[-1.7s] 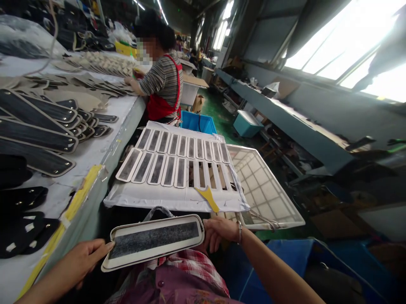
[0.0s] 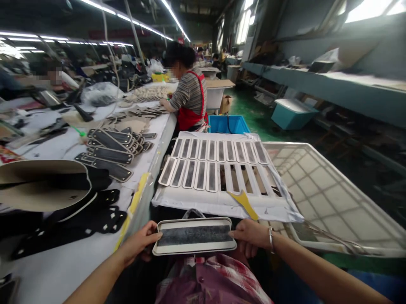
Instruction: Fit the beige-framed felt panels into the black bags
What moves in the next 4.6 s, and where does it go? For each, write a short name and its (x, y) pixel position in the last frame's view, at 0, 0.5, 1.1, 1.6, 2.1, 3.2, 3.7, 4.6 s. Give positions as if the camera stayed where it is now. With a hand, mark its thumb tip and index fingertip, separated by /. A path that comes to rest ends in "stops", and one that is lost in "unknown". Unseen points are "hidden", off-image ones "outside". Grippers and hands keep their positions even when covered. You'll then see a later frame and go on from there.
black bag with beige-framed felt panel: (194, 236) (192, 238) (198, 247) (201, 247) (199, 248) (201, 254) (198, 252) (201, 249)
left hand: (161, 234)/(158, 235) (159, 238)/(162, 230) (167, 235)/(168, 228) (170, 237)/(168, 228) (170, 235)/(167, 225) (232, 248)/(231, 244) (249, 275)/(231, 245) (203, 240)/(215, 235)
right hand: (225, 233)/(235, 244) (227, 237)/(224, 233) (239, 251)/(230, 234) (242, 256)/(232, 240) (241, 256)/(231, 239) (239, 245)/(241, 250) (238, 243)/(242, 248) (217, 237)/(212, 237)

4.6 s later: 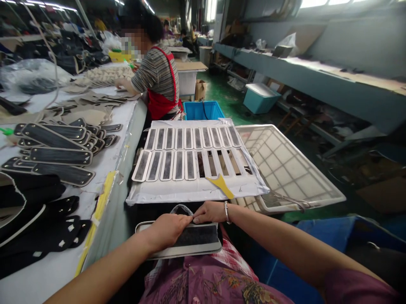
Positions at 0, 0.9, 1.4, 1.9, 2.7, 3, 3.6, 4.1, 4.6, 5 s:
black bag with beige-framed felt panel: (180, 237) (175, 237) (171, 237) (171, 236) (174, 244) (174, 246) (175, 240) (174, 243) (175, 243) (175, 240)
left hand: (181, 229)/(194, 221) (160, 228)/(173, 220) (137, 230)/(152, 222) (132, 233)/(145, 226) (193, 264)/(198, 257) (196, 257)/(195, 260) (195, 246)/(195, 242) (190, 251)/(192, 245) (177, 252)/(176, 257) (167, 250)/(165, 244)
right hand: (195, 223)/(191, 223) (173, 222)/(172, 224) (156, 222)/(156, 227) (141, 224)/(142, 227) (218, 257)/(214, 249) (217, 256)/(213, 258) (217, 247)/(210, 231) (206, 268)/(196, 249) (200, 268)/(192, 248) (190, 264)/(181, 248)

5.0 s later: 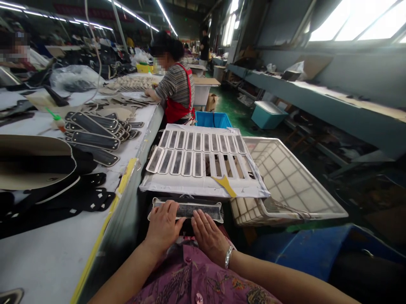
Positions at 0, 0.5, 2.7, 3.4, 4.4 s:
black bag with beige-framed felt panel: (187, 212) (188, 211) (186, 210) (186, 211) (179, 206)
yellow plastic scraper: (225, 185) (225, 185) (224, 188) (194, 199) (163, 193)
left hand: (181, 217)/(179, 212) (171, 216)/(171, 216) (167, 207)/(156, 199) (145, 195)/(162, 195) (131, 201)/(157, 197)
right hand: (198, 234)/(191, 220) (187, 228)/(180, 217) (224, 186)/(227, 187) (190, 186)/(199, 189) (139, 192)/(152, 194)

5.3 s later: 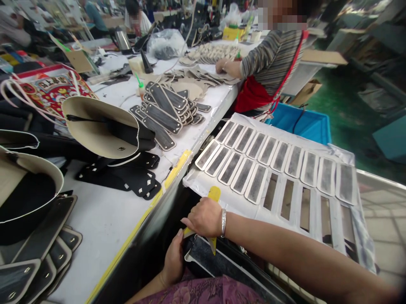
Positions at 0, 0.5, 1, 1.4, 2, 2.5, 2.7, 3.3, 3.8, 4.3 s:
black bag with beige-framed felt panel: (225, 270) (230, 270) (227, 262) (224, 268) (230, 284) (245, 286) (244, 281) (229, 270) (228, 270) (233, 276)
yellow plastic scraper: (207, 220) (205, 216) (214, 223) (225, 237) outside outside outside outside outside outside
left hand: (181, 233)/(189, 230) (186, 244)/(188, 236) (189, 230)/(195, 224) (191, 222)/(202, 221) (205, 240)/(214, 235) outside (308, 286)/outside (276, 277)/(277, 282) (283, 285)/(275, 299) (294, 298)/outside
right hand: (182, 221)/(194, 222) (181, 223)/(194, 221) (191, 218)/(200, 224) (205, 222)/(208, 227) outside (314, 295)/outside (308, 286)/(302, 300) (279, 274)/(285, 285) (283, 273)/(285, 289) (286, 281)/(287, 296)

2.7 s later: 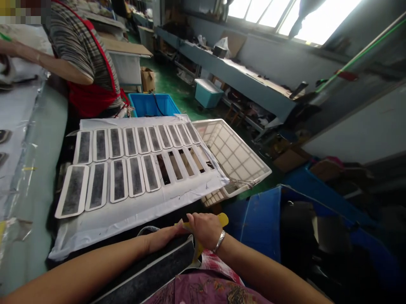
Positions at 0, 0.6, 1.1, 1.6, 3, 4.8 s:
black bag with beige-framed felt panel: (149, 274) (142, 279) (136, 285) (138, 286) (134, 294) (149, 301)
yellow plastic scraper: (204, 231) (195, 224) (196, 227) (200, 230) (206, 246) (200, 257)
left hand: (183, 219)/(197, 237) (173, 234)/(182, 231) (174, 236)/(182, 245) (179, 237)/(183, 249) (186, 241)/(188, 249) (192, 294)/(187, 256)
right hand: (188, 216)/(194, 224) (176, 227)/(185, 227) (174, 226)/(185, 230) (178, 229)/(188, 232) (188, 229)/(195, 232) (198, 227)/(181, 255)

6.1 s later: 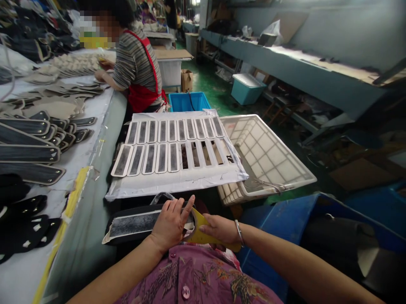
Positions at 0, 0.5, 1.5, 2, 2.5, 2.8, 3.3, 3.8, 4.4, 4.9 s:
black bag with beige-framed felt panel: (150, 225) (147, 222) (144, 224) (146, 227) (149, 224) (151, 226) (149, 227) (147, 225) (148, 222) (149, 216)
yellow plastic scraper: (209, 233) (204, 230) (193, 226) (211, 210) (202, 206) (196, 204) (119, 249) (88, 288) (94, 269) (101, 255)
left hand: (185, 224)/(194, 197) (180, 218)/(195, 201) (183, 234)/(186, 195) (183, 232)/(183, 204) (184, 228)/(185, 202) (153, 230)/(154, 207) (87, 229)/(112, 214) (72, 231)/(113, 211) (79, 227)/(114, 210) (89, 218)/(116, 206)

